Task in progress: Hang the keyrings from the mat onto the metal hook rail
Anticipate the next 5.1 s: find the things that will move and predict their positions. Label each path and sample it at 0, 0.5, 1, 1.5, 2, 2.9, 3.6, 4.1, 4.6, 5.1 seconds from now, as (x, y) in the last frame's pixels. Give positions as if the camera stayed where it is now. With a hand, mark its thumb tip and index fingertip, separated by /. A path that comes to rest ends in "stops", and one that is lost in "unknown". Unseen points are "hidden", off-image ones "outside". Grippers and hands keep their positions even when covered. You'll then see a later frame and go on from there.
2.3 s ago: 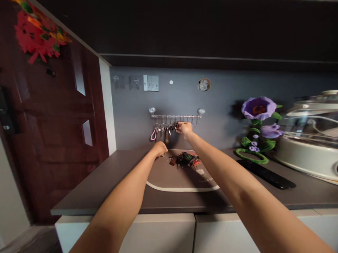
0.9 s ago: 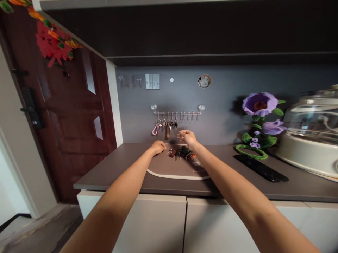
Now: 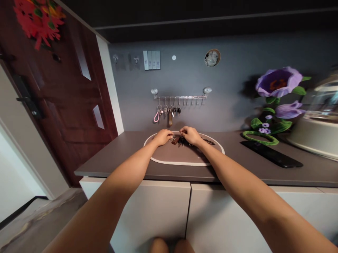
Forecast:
keyring with silver keys: (173, 137) (173, 137) (173, 135) (174, 133) (176, 131) (186, 113) stops
left hand: (173, 137)/(175, 137) (172, 134)/(172, 136) (170, 130)/(172, 131) (173, 126)/(175, 128) (174, 125)/(177, 127) (175, 129)/(176, 131) (175, 129)/(175, 133) (174, 129)/(175, 133) (176, 130)/(177, 132) (177, 133)/(179, 133)
right hand: (182, 133)/(179, 133) (181, 133)/(178, 133) (178, 134)/(176, 133) (177, 129)/(175, 130) (177, 128)/(178, 129) (187, 108)/(188, 109) (186, 105)/(187, 104) (186, 109)/(185, 108) (186, 114)/(186, 111) (187, 121)/(186, 118)

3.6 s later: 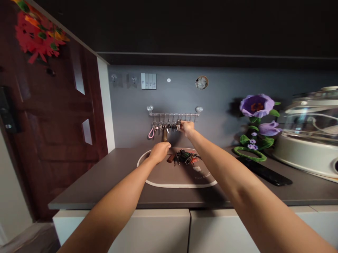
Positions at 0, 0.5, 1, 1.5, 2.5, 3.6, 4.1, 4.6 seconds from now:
keyring with brown leather fob: (172, 157) (172, 157) (172, 157) (172, 157) (174, 157) (168, 147) (168, 144) (170, 143)
left hand: (170, 146)/(170, 150) (169, 146)/(170, 150) (170, 147)/(171, 149) (172, 150)/(173, 150) (174, 157)/(170, 160) (166, 141)/(166, 145) (165, 137)/(167, 138) (167, 137)/(169, 138)
right hand: (180, 122)/(180, 121) (180, 126)/(179, 125) (180, 131)/(180, 128) (181, 138)/(180, 135) (182, 148)/(177, 146) (178, 149)/(175, 146) (173, 149)/(173, 148) (173, 148)/(173, 149)

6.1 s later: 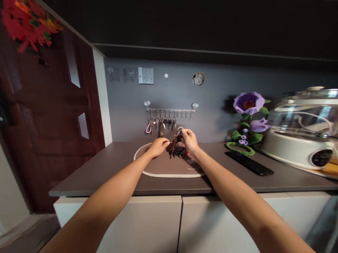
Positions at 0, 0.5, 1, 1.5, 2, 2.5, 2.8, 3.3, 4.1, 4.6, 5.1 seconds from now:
keyring with brown leather fob: (177, 139) (179, 126) (177, 125) (177, 126) stops
keyring with long black-headed keys: (173, 153) (173, 153) (173, 153) (173, 153) (173, 153) (173, 153) (173, 153) (173, 153) (170, 148) (170, 146) (172, 143)
left hand: (169, 142)/(171, 143) (167, 140)/(168, 144) (167, 140)/(168, 144) (167, 142)/(168, 145) (170, 144)/(171, 145) (170, 147)/(172, 147) (167, 147)/(171, 145) (169, 148)/(171, 148) (167, 141)/(167, 143) (168, 137)/(168, 139) (170, 136)/(169, 136)
right hand: (182, 129)/(182, 131) (183, 116)/(182, 118) (181, 115)/(180, 117) (180, 121)/(179, 122) (181, 133)/(180, 132) (179, 137)/(176, 139) (177, 139)/(175, 141) (176, 140)/(174, 143) (174, 142)/(172, 143) (171, 142)/(170, 143) (173, 138)/(172, 139)

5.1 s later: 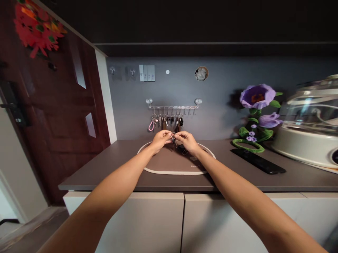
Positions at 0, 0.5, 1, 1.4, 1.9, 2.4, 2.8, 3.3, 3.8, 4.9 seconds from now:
keyring with long black-headed keys: (174, 141) (177, 136) (184, 126) (187, 122) (186, 122) stops
keyring with green-black car fob and strap: (182, 149) (182, 149) (182, 149) (182, 149) (182, 149) (182, 149) (182, 149) (182, 149) (187, 148) (180, 136)
left hand: (172, 133)/(172, 134) (172, 136)/(174, 137) (172, 138)/(174, 141) (173, 139)/(175, 142) (173, 139)/(174, 143) (173, 140)/(175, 143) (175, 142)/(176, 142) (181, 142)/(181, 141) (186, 149)/(181, 151) (177, 132)/(175, 128)
right hand: (175, 136)/(175, 137) (180, 131)/(180, 133) (187, 120)/(187, 121) (189, 116)/(188, 116) (188, 116)/(187, 116) (187, 120)/(186, 120) (191, 127)/(190, 125) (194, 138)/(191, 136) (193, 138)/(190, 136) (189, 137)/(185, 135)

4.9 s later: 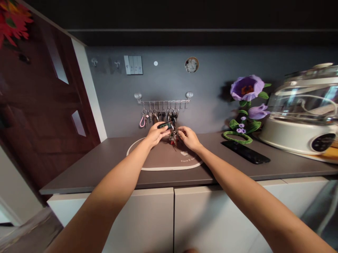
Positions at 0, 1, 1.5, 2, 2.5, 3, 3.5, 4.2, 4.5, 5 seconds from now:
keyring with green-black car fob and strap: (170, 131) (175, 134) (182, 134) (184, 132) (184, 117) (181, 117) stops
left hand: (167, 127)/(165, 123) (172, 132)/(170, 128) (176, 134)/(175, 133) (169, 131)/(172, 133) (169, 130)/(172, 133) (169, 130)/(172, 133) (169, 130)/(171, 133) (169, 133)/(171, 136) (170, 135)/(172, 137) (170, 137)/(173, 137)
right hand: (179, 131)/(176, 130) (182, 126)/(181, 129) (185, 124)/(184, 126) (188, 121)/(187, 124) (187, 108)/(186, 110) (185, 106)/(183, 108) (183, 109)/(182, 111) (186, 114)/(187, 111) (181, 128)/(179, 127) (178, 139)/(177, 140)

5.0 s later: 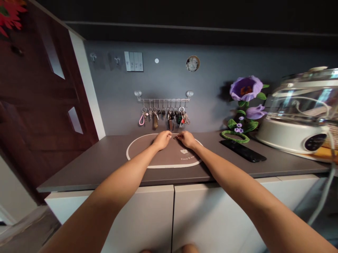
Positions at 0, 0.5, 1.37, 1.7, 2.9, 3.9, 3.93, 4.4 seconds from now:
small keyring with reddish key: (177, 138) (174, 136) (173, 133) (173, 133) (191, 111) (189, 115) stops
left hand: (170, 136)/(172, 136) (170, 135)/(173, 135) (170, 129)/(171, 130) (171, 128)/(172, 129) (170, 133)/(171, 136) (168, 134)/(167, 128) (169, 134)/(167, 127) (166, 135)/(153, 110)
right hand: (178, 138)/(177, 138) (175, 136)/(175, 137) (173, 131)/(174, 131) (173, 131)/(174, 131) (190, 105)/(192, 108) (192, 116)/(194, 117) (192, 117)/(194, 118) (182, 131)/(191, 113)

